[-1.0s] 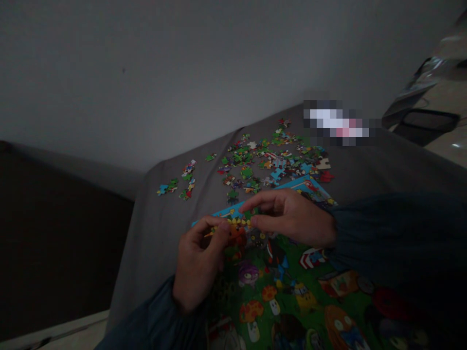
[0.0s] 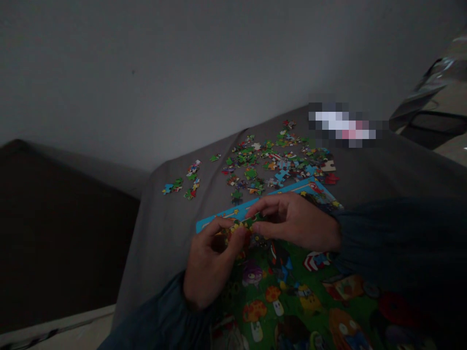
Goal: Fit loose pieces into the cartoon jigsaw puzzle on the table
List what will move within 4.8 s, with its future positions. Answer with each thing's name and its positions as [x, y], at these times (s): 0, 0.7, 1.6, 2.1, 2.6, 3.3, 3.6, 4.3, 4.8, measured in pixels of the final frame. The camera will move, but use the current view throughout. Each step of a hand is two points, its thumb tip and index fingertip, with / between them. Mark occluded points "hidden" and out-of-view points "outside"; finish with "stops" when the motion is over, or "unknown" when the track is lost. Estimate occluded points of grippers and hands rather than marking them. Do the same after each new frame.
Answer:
yellow sunflower face puzzle piece: [232, 230] [235, 236] [213, 207] [237, 218] [239, 221] [224, 212] [217, 222] [233, 273] [210, 209]
green, white and yellow puzzle piece: [247, 224] [247, 232] [247, 251] [248, 215] [247, 221] [248, 241] [254, 215] [247, 232] [250, 219]
left hand: [247, 228]/[242, 237] [249, 235]/[242, 248] [211, 209]/[222, 204] [236, 220]/[239, 244] [243, 224]/[243, 247] [223, 212]/[232, 209] [223, 220]/[220, 237] [241, 253]/[242, 286] [214, 211]/[221, 212]
right hand: [252, 229]/[246, 222] [252, 235]/[248, 235] [254, 255]/[240, 247] [254, 212]/[240, 210] [254, 220]/[244, 221] [254, 243]/[251, 240] [252, 212]/[260, 224] [249, 233]/[239, 229] [251, 213]/[249, 221]

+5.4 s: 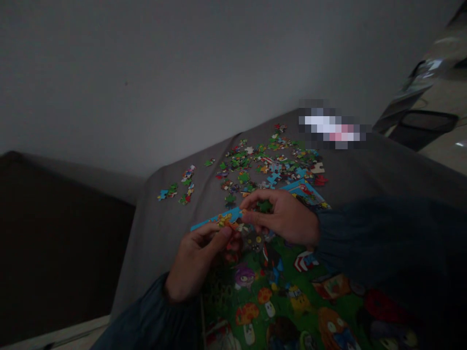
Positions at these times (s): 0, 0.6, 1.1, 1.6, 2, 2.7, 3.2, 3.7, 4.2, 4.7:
yellow sunflower face puzzle piece: [225, 222] [233, 231] [212, 218] [226, 227] [224, 228] [225, 219] [238, 229] [231, 226] [229, 228] [233, 232]
green, white and yellow puzzle piece: [243, 213] [240, 219] [236, 226] [241, 223] [239, 223] [239, 210] [237, 209] [238, 212] [243, 218] [242, 224]
green puzzle piece: [265, 206] [262, 209] [261, 214] [263, 211] [265, 210] [266, 202] [265, 210] [267, 213] [265, 215] [268, 224]
left hand: [233, 231]/[236, 239] [245, 239]/[244, 246] [221, 224]/[223, 226] [237, 233]/[233, 236] [235, 234]/[230, 237] [232, 227]/[238, 231] [250, 238]/[247, 236] [241, 230]/[242, 245] [237, 229]/[231, 227] [236, 235]/[238, 233]
right hand: [239, 218]/[238, 211] [242, 218]/[234, 213] [241, 223]/[234, 219] [241, 226]/[236, 214] [236, 227]/[242, 220] [242, 209]/[244, 209] [239, 217]/[242, 216] [241, 222]/[242, 215] [242, 227]/[242, 218] [243, 232]/[237, 222]

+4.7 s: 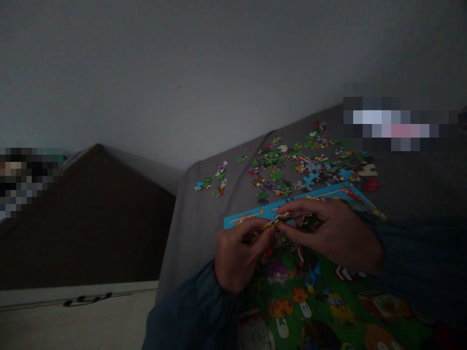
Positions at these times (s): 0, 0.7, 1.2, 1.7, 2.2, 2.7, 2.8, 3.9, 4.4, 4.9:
yellow sunflower face puzzle piece: [269, 226] [264, 216] [261, 215] [260, 213] [262, 213] [266, 214] [267, 215] [267, 217] [269, 217] [271, 218]
green, white and yellow puzzle piece: [279, 219] [266, 203] [263, 201] [259, 198] [262, 200] [262, 200] [264, 200] [265, 202] [265, 202] [270, 209]
green puzzle piece: [310, 222] [292, 208] [281, 200] [281, 197] [283, 204] [278, 200] [278, 200] [283, 208] [284, 210] [287, 209]
left hand: [273, 229]/[274, 227] [267, 218]/[264, 224] [266, 217]/[262, 224] [264, 215]/[259, 222] [268, 216]/[261, 221] [267, 217]/[261, 226] [269, 218]/[262, 226] [269, 219]/[264, 223] [271, 218]/[265, 224] [277, 225]/[272, 227]
right hand: [281, 226]/[275, 217] [285, 214]/[277, 187] [284, 206]/[276, 193] [286, 202]/[284, 197] [284, 210]/[278, 198] [284, 203]/[291, 202] [282, 203]/[290, 205] [283, 220]/[283, 210] [284, 221]/[284, 212] [280, 215]/[280, 222]

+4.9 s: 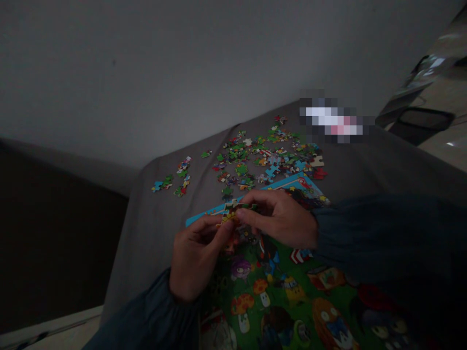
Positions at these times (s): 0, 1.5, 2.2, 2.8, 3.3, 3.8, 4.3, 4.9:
yellow sunflower face puzzle piece: [230, 217] [237, 200] [230, 211] [229, 213] [234, 208] [234, 214] [234, 216] [233, 218]
yellow-orange sunflower puzzle piece: hidden [226, 221] [244, 224] [246, 226] [211, 213] [212, 216] stops
green, white and yellow puzzle piece: [229, 207] [232, 184] [230, 193] [230, 195] [230, 192] [231, 195] [234, 197] [233, 200]
green puzzle piece: [245, 206] [248, 187] [245, 196] [244, 197] [244, 194] [246, 199] [248, 200] [247, 202]
left hand: [236, 223]/[232, 226] [228, 222]/[223, 217] [244, 228]/[230, 221] [248, 230]/[233, 216] [212, 217]/[208, 202] [214, 216]/[214, 208] [218, 219]/[217, 209] [225, 221]/[216, 206]
right hand: [237, 213]/[239, 220] [243, 191]/[246, 197] [238, 203]/[237, 209] [236, 204]/[235, 212] [239, 199]/[242, 205] [239, 203]/[243, 212] [238, 205]/[241, 213] [238, 209]/[238, 215]

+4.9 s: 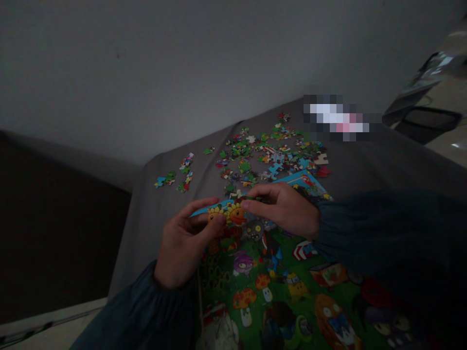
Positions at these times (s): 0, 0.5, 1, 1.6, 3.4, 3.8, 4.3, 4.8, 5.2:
yellow sunflower face puzzle piece: [236, 214] [231, 261] outside outside outside outside hidden hidden hidden
yellow-orange sunflower puzzle piece: [217, 215] [202, 278] outside outside outside outside hidden hidden hidden
green, white and yellow puzzle piece: [236, 195] [224, 247] hidden hidden hidden hidden hidden hidden hidden
green puzzle piece: [250, 198] [243, 245] hidden hidden hidden hidden hidden hidden hidden
left hand: [228, 217]/[219, 202] [221, 277]/[215, 250] outside outside unknown
right hand: [241, 205]/[241, 211] [236, 255]/[242, 260] outside outside outside outside [293, 151]/[281, 139] [292, 168]/[278, 161] [297, 158]/[284, 151]

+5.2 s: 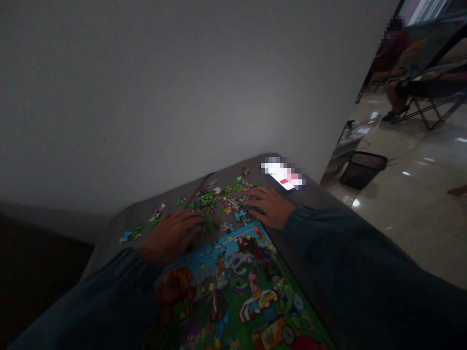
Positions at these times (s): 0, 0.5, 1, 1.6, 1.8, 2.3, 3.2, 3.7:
multicolored puzzle piece: hidden hidden [224, 195] [139, 239] [139, 251] [142, 254] [157, 254] [152, 256]
left hand: [203, 229]/[208, 221] [229, 209]/[231, 206] [230, 201]/[229, 194] [153, 241]/[152, 230] [152, 253]/[149, 243] [145, 252]/[152, 245] [157, 254]/[167, 245] [156, 257]/[166, 242]
right hand: [250, 214]/[242, 206] [253, 204]/[249, 201] [266, 184]/[258, 180] [257, 206]/[250, 199] [256, 201]/[251, 196] [231, 210]/[228, 203] [237, 191]/[237, 185] [219, 197]/[222, 197]

